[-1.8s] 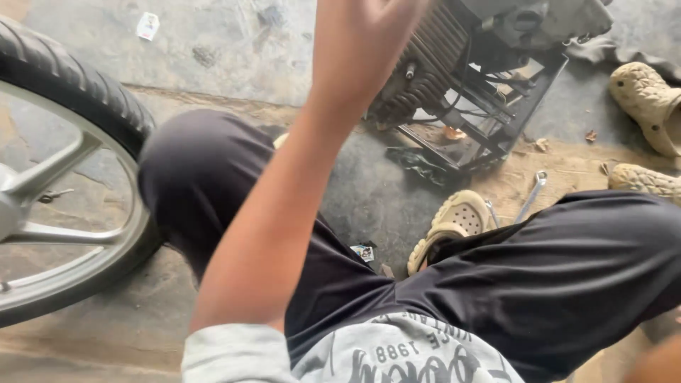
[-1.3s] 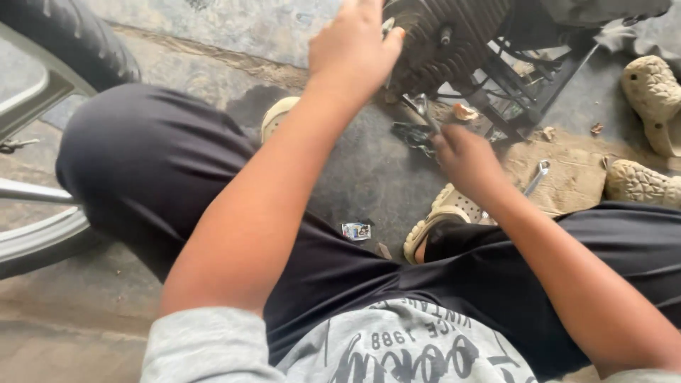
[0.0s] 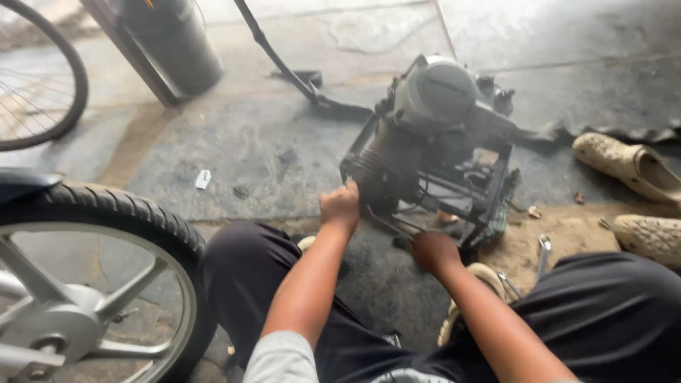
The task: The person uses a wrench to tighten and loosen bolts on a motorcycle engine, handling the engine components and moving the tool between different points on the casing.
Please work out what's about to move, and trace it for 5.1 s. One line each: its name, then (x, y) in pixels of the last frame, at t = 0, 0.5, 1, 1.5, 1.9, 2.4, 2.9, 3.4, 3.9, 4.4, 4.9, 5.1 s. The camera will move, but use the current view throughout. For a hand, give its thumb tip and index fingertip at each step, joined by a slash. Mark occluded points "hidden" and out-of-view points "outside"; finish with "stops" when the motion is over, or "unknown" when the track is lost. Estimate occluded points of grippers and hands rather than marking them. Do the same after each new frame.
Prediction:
long silver offset ring wrench: (398, 229) (395, 228) (398, 232) (389, 226) (394, 228) (419, 235) (412, 236) (409, 240) (420, 224) (421, 191) (372, 222) (377, 225)
left hand: (349, 194)/(351, 182) (356, 192)/(355, 180) (363, 200)/(359, 187) (366, 207)/(360, 189) (366, 205)/(361, 186) (365, 209)/(358, 188) (359, 204)/(357, 186) (356, 205)/(355, 185) (354, 206)/(352, 196) (363, 188)/(352, 187) (337, 178)/(362, 181) (353, 180)/(359, 187)
right hand: (411, 242)/(423, 249) (406, 238)/(414, 241) (402, 240)/(411, 248) (390, 234)/(395, 232) (393, 235)/(401, 247) (452, 237)/(447, 240) (442, 243)/(436, 246) (443, 244)/(444, 261) (462, 212)/(457, 229) (491, 176)/(477, 192) (396, 227)/(385, 254) (371, 246)/(362, 256)

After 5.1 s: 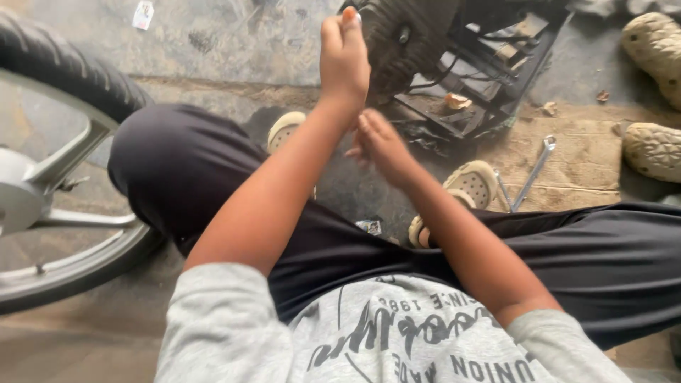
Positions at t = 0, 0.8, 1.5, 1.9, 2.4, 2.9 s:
long silver offset ring wrench: (377, 88) (393, 101) (390, 102) (392, 101) (396, 101) (400, 96)
left hand: (347, 11)/(355, 27) (344, 53)/(345, 44) (344, 52)/(343, 51) (352, 58)/(346, 50) (344, 51)/(345, 47) (347, 54)/(344, 45)
right hand: (364, 117)/(350, 130) (403, 121)/(406, 122) (405, 121)/(406, 120) (410, 122)/(411, 124) (408, 119)/(413, 115) (409, 112)/(418, 112)

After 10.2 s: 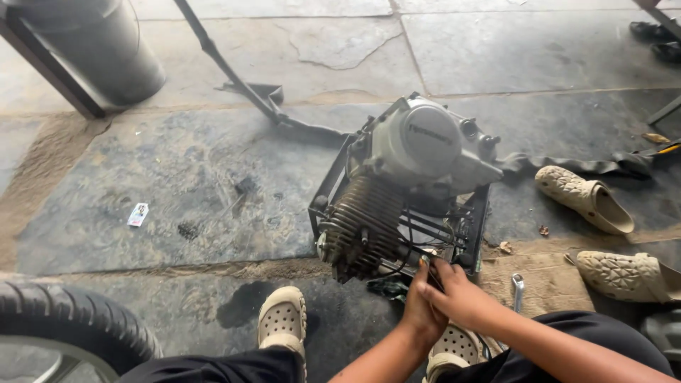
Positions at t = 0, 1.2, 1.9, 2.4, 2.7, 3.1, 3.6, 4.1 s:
long silver offset ring wrench: (434, 277) (355, 285) (367, 286) (365, 290) (376, 278) (374, 281) (371, 284) (369, 288)
left hand: (421, 261)/(441, 263) (325, 268)/(346, 221) (341, 276)/(359, 226) unknown
right hand: (422, 284)/(439, 260) (367, 295)/(363, 288) (378, 294)/(372, 290) (374, 299)/(374, 295) (383, 298)/(385, 293) (356, 315)/(371, 314) (337, 306)/(345, 295) (366, 293)/(372, 296)

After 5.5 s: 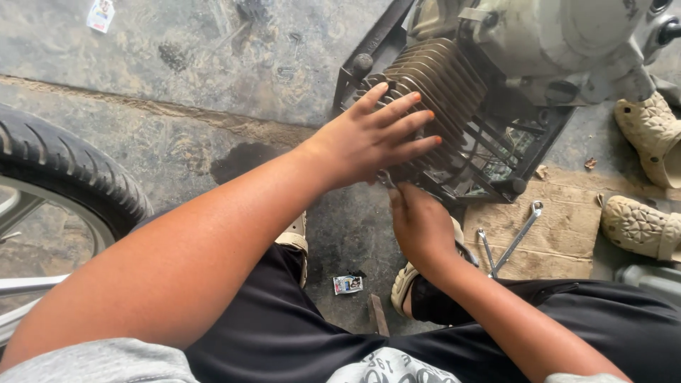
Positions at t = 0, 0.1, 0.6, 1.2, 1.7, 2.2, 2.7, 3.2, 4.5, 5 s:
long silver offset ring wrench: (392, 187) (394, 189) (392, 213) (384, 205) (380, 199) (362, 194) (370, 193) (382, 213) (447, 241) (417, 216)
left hand: (370, 186)/(438, 139) (372, 190)/(437, 141) (387, 165)/(429, 150) (390, 185)/(428, 153) (384, 193)/(428, 156) (393, 193)/(432, 159) (404, 195)/(439, 163) (402, 188)/(438, 168) (393, 198)/(440, 167) (392, 200)/(432, 166)
right hand: (392, 194)/(395, 192) (394, 194)/(397, 193) (394, 229)/(394, 236) (387, 211)/(388, 230) (383, 214)/(385, 229) (352, 204)/(355, 217) (362, 194)/(363, 202) (379, 222)/(376, 236) (458, 264)/(446, 236) (430, 232)/(428, 232)

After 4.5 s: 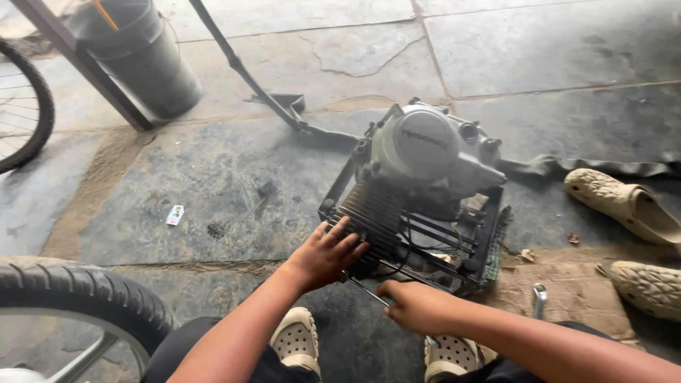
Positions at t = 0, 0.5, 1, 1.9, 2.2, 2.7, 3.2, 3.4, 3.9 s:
long silver offset ring wrench: (378, 298) (378, 293) (382, 294) (374, 300) (375, 295) (354, 313) (387, 296) (390, 304) (398, 262)
left hand: (346, 278)/(367, 245) (346, 281)/(363, 246) (345, 280)/(364, 247) (344, 279)/(365, 245) (344, 281)/(365, 246) (347, 277)/(365, 250) (348, 264)/(367, 245) (347, 270)/(368, 244) (347, 284)/(367, 246)
right hand: (388, 315)/(380, 296) (390, 304)/(394, 308) (395, 298)/(388, 295) (418, 354)/(392, 332) (414, 330)/(392, 312) (375, 365)/(360, 344) (432, 344)/(411, 323) (449, 351)/(425, 331) (416, 266)/(409, 259)

